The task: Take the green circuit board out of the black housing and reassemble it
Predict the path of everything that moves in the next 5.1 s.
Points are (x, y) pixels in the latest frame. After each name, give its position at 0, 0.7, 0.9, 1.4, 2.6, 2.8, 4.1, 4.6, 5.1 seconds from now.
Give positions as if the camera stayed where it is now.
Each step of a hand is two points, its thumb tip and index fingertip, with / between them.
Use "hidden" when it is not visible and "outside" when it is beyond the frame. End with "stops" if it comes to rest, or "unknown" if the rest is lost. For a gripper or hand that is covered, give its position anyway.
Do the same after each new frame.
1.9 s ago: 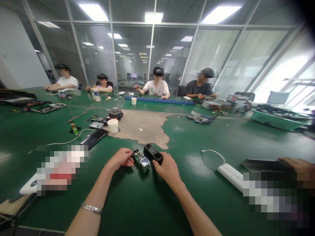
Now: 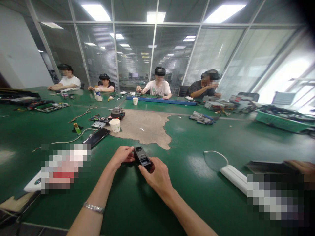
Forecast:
black plastic housing: (143, 159) (155, 154) (155, 154) (147, 155) (144, 160) (143, 159) (157, 152) (146, 154) (144, 157)
right hand: (143, 166)/(146, 163) (156, 161)/(161, 156) (157, 161)/(161, 156) (149, 162)/(152, 161) (145, 166)/(148, 163) (146, 166)/(148, 160) (160, 157)/(161, 154) (150, 161)/(151, 156) (146, 165)/(149, 157)

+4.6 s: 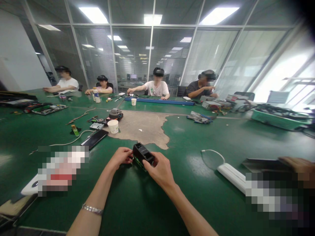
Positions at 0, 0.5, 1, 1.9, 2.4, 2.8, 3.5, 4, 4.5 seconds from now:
black plastic housing: (143, 154) (142, 157) (141, 161) (154, 149) (155, 154) (144, 156) (139, 164) (141, 162) (146, 154)
left hand: (136, 150)/(134, 154) (136, 151)/(134, 153) (136, 150)/(135, 153) (134, 149)/(135, 153) (133, 156)/(135, 155) (133, 159)/(134, 155) (131, 155)/(131, 153) (135, 150)/(134, 155) (135, 150)/(133, 154)
right hand: (147, 161)/(148, 156) (144, 165)/(147, 157) (144, 168)/(146, 162) (156, 154)/(158, 149) (157, 161)/(163, 157) (146, 162)/(148, 157) (140, 172)/(143, 162) (142, 169)/(145, 164) (149, 160)/(150, 153)

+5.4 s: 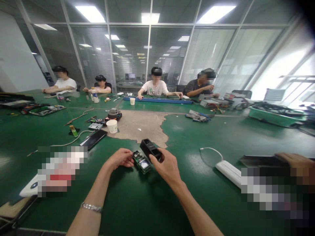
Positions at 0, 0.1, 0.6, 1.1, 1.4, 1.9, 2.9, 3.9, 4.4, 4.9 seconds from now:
black plastic housing: (152, 150) (148, 153) (142, 157) (141, 161) (142, 161) (154, 149) (147, 152) (141, 161) (142, 159) (153, 152)
right hand: (153, 156)/(155, 152) (150, 158)/(152, 152) (144, 164)/(146, 155) (142, 168)/(147, 158) (144, 167)/(147, 164) (156, 154)/(158, 148) (150, 157)/(151, 153) (143, 170)/(146, 162) (144, 165)/(146, 161) (156, 156)/(157, 152)

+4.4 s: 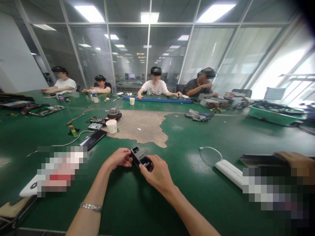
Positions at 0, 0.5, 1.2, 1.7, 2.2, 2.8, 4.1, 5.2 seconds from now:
black plastic housing: (141, 159) (152, 152) (152, 151) (142, 156) (140, 162) (141, 161) (154, 153) (141, 162)
right hand: (143, 165)/(145, 161) (155, 156)/(156, 152) (155, 155)/(156, 153) (145, 163)/(147, 154) (142, 171)/(145, 160) (143, 167)/(145, 166) (155, 158)/(158, 155) (143, 171)/(145, 162)

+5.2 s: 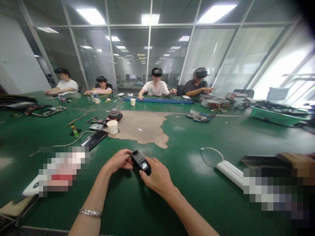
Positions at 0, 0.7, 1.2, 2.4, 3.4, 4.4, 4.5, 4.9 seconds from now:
black plastic housing: (141, 162) (145, 153) (152, 155) (140, 160) (147, 153) (152, 156) (152, 154) (142, 158)
right hand: (143, 171)/(145, 162) (148, 160)/(149, 152) (155, 159)/(157, 155) (144, 166)/(145, 156) (149, 158)/(150, 153) (154, 161)/(158, 159) (154, 159)/(156, 157) (145, 164)/(146, 154)

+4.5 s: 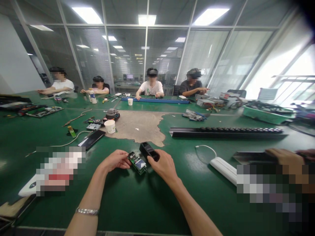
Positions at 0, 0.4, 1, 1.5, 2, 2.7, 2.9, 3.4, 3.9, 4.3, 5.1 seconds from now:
black plastic housing: (149, 152) (140, 156) (137, 161) (137, 162) (149, 149) (148, 155) (148, 155) (140, 157) (137, 162) (137, 162) (148, 153)
right hand: (151, 157)/(153, 155) (142, 162)/(144, 152) (138, 167)/(142, 157) (137, 170)/(142, 164) (150, 155)/(152, 149) (149, 160)/(154, 154) (151, 160)/(154, 156) (142, 161)/(144, 154) (138, 170)/(141, 161) (138, 168)/(142, 165) (150, 157)/(152, 154)

